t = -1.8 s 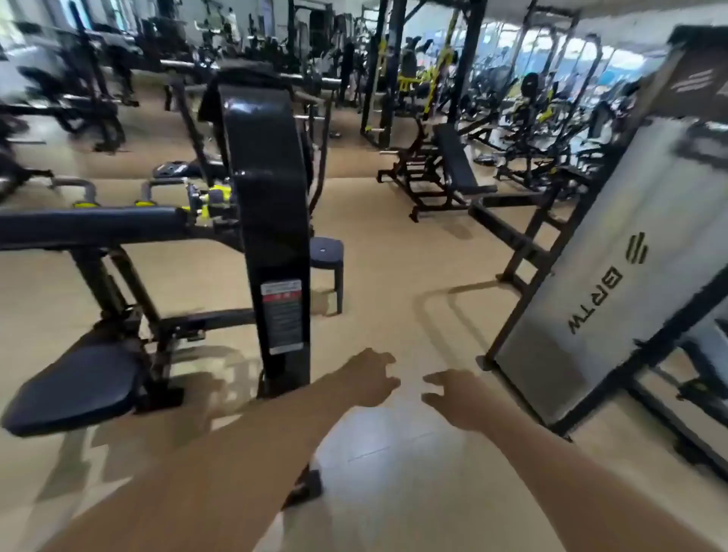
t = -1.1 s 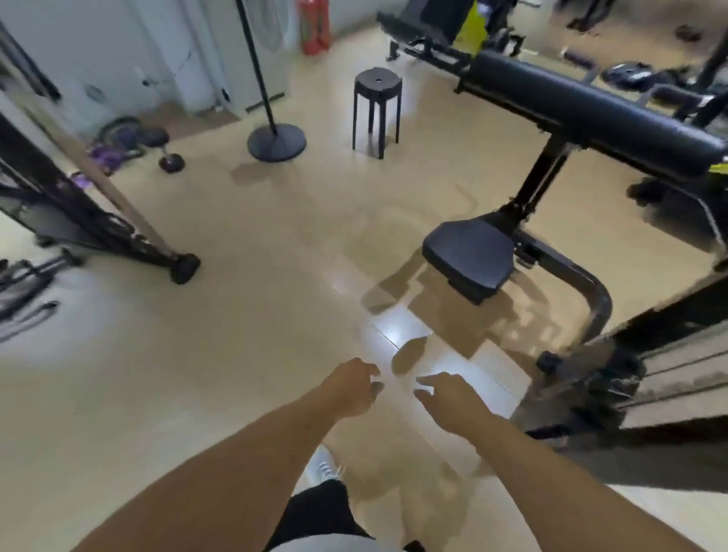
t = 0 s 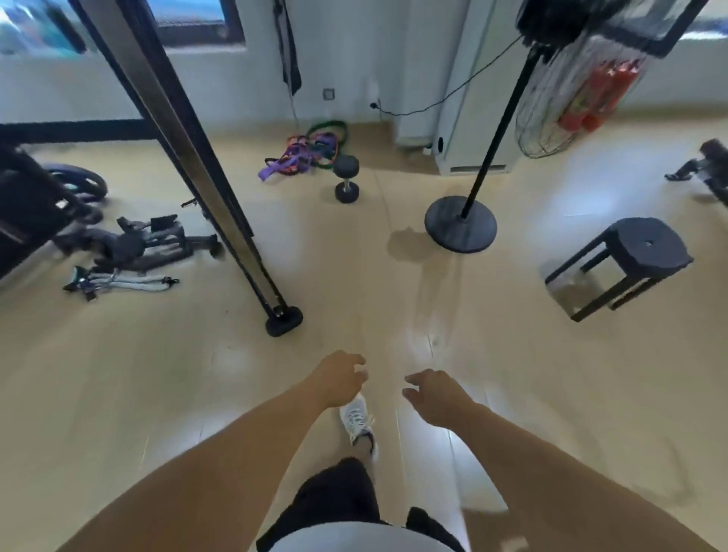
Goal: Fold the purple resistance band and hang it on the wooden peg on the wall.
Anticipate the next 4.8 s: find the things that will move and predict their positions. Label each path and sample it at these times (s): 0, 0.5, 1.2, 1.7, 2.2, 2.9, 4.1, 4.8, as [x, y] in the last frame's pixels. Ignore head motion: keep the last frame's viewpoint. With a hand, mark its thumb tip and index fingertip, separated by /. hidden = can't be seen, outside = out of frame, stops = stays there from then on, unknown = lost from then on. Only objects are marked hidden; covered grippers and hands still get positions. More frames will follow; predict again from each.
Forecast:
purple resistance band: [290, 160] [290, 160] [290, 160] [290, 160] [290, 160] [298, 161] [286, 93] [285, 115]
left hand: [365, 369]/[363, 359] [357, 198]/[353, 199] [349, 86]/[340, 90] [321, 55]/[315, 61] [288, 37]/[285, 44] [284, 120]/[281, 122] [284, 87]/[276, 86] [283, 83]/[285, 83]
right hand: [407, 387]/[409, 379] [389, 213]/[390, 215] [368, 95]/[366, 100] [344, 48]/[345, 54] [311, 39]/[314, 38] [296, 138]/[290, 141] [291, 76]/[287, 72] [292, 91]/[284, 87]

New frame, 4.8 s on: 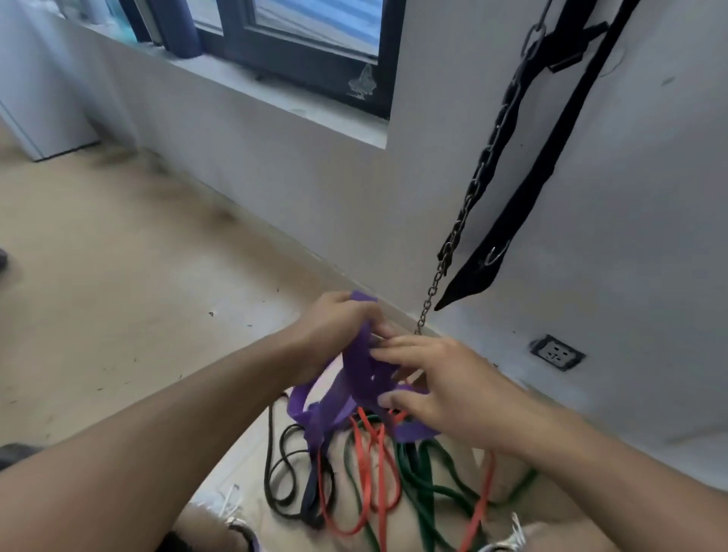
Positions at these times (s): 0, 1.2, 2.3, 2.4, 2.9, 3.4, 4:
purple resistance band: [358, 370] [357, 324] [378, 341] [374, 347] [362, 332] [368, 339] [363, 292]
left hand: [376, 326]/[386, 331] [386, 294]/[375, 280] [384, 307]/[372, 266] [409, 321]/[395, 303] [384, 283]/[366, 312] [406, 351]/[379, 325] [392, 322]/[363, 294]
right hand: [379, 395]/[362, 350] [347, 379]/[358, 316] [375, 336]/[406, 282] [372, 346]/[406, 296] [367, 374]/[374, 344] [375, 339]/[369, 286] [401, 300]/[421, 271]

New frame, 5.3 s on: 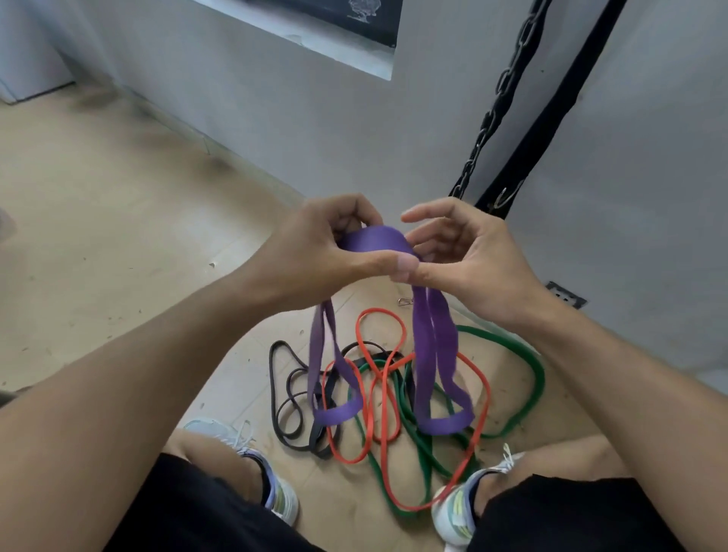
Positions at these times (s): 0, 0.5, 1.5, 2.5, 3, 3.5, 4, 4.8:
purple resistance band: [381, 267] [365, 245] [296, 225] [326, 236] [327, 259] [364, 276] [383, 245] [395, 284]
left hand: [415, 261]/[386, 242] [396, 199]/[360, 181] [238, 135]/[219, 154] [297, 159]/[277, 168] [312, 210]/[283, 213] [379, 267]/[361, 238] [393, 256]/[378, 226] [434, 241]/[418, 212]
right hand: [397, 275]/[403, 225] [390, 310]/[387, 313] [444, 325]/[426, 319] [496, 324]/[488, 327] [464, 343]/[467, 327] [380, 308]/[390, 251] [394, 263]/[405, 237] [347, 316]/[374, 302]

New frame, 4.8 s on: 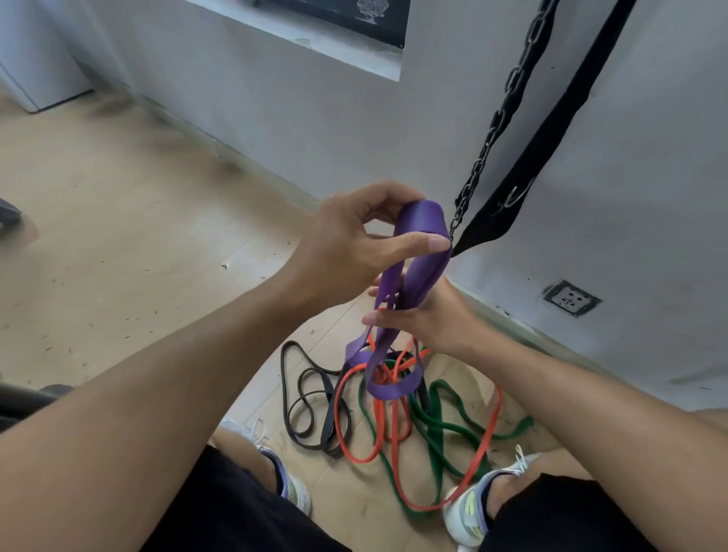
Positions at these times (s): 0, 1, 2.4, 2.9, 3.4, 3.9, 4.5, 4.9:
purple resistance band: [404, 285] [390, 295] [382, 276] [390, 266] [391, 282] [391, 276] [396, 280] [402, 267]
left hand: [442, 242]/[427, 214] [335, 205]/[321, 160] [383, 278]/[390, 244] [377, 270]/[380, 241] [407, 280]/[407, 240] [402, 276]/[402, 242] [407, 294]/[385, 273] [403, 259]/[396, 241]
right hand: [356, 317]/[384, 303] [400, 304]/[392, 273] [408, 289]/[397, 263] [410, 279]/[400, 245] [397, 303]/[390, 263] [406, 304]/[400, 279] [409, 282]/[424, 245] [409, 296]/[413, 265]

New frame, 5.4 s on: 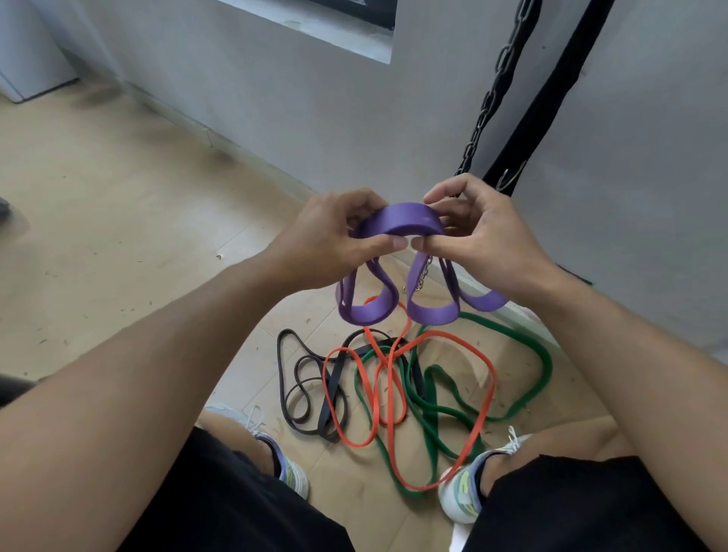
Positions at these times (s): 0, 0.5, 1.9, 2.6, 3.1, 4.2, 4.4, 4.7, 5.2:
purple resistance band: [400, 245] [396, 254] [496, 237] outside hidden hidden hidden hidden hidden
left hand: [403, 240]/[391, 222] [406, 234]/[393, 220] [499, 224]/[495, 201] outside unknown
right hand: [413, 245]/[427, 206] [411, 245]/[428, 212] [504, 220]/[519, 202] outside unknown

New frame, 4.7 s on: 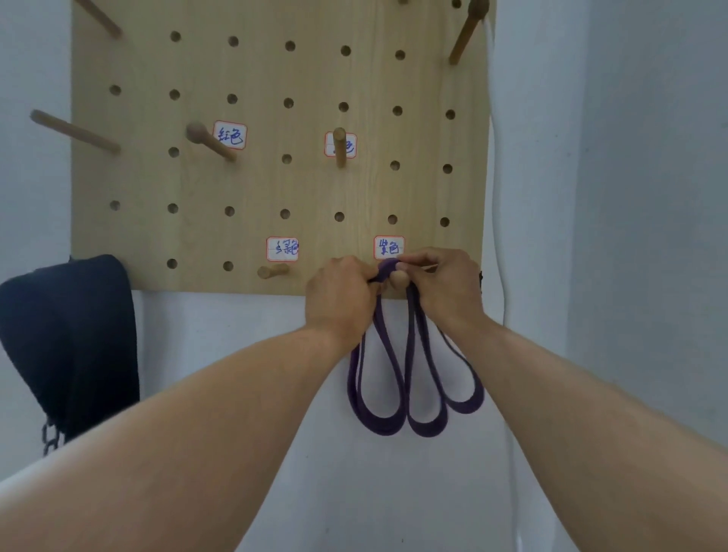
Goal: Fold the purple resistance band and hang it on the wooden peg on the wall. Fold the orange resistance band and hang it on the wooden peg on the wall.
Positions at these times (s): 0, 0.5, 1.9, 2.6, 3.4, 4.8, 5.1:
left hand: [377, 278]/[375, 284] [368, 293]/[375, 271] outside outside outside outside outside
right hand: [400, 262]/[395, 257] [400, 271]/[398, 258] outside outside outside outside outside

